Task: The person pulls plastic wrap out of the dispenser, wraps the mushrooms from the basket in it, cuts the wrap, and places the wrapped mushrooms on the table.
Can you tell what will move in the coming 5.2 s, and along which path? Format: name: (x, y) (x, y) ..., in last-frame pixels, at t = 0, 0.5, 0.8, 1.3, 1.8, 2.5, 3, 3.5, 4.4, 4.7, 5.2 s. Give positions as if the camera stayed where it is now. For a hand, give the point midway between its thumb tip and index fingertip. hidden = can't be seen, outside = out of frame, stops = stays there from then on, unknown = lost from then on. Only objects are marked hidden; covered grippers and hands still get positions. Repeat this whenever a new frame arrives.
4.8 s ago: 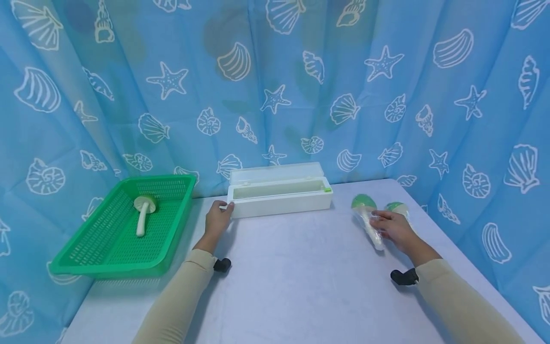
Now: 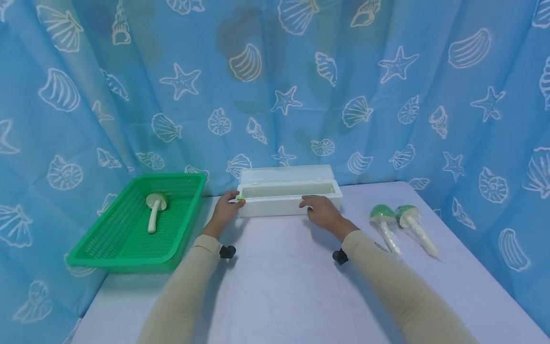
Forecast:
left hand: (248, 194) (256, 193) (258, 194) (256, 190) (255, 190) (254, 188) (253, 185) (250, 183) (260, 169) (256, 172) (249, 161)
right hand: (307, 205) (328, 191) (325, 189) (324, 188) (328, 187) (326, 185) (329, 183) (329, 176) (335, 179) (334, 175) (332, 160)

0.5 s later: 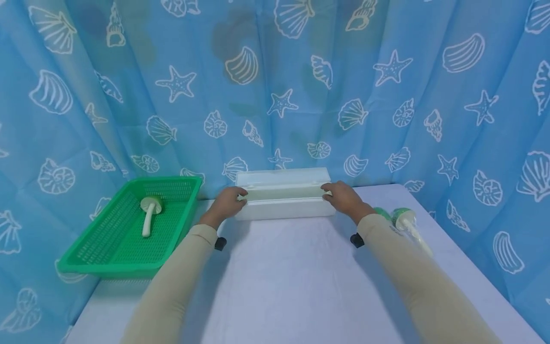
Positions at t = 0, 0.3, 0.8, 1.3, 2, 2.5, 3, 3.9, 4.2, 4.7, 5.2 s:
clear plastic wrap sheet: hidden hidden hidden hidden hidden (284, 189) (283, 187) (289, 184) (287, 184) (285, 179) (288, 175)
left hand: (253, 195) (254, 197) (253, 192) (251, 193) (250, 191) (249, 188) (247, 186) (256, 171) (252, 174) (246, 163) (250, 156)
right hand: (324, 193) (322, 191) (321, 190) (325, 190) (322, 188) (325, 186) (326, 178) (332, 182) (330, 178) (329, 163) (335, 166)

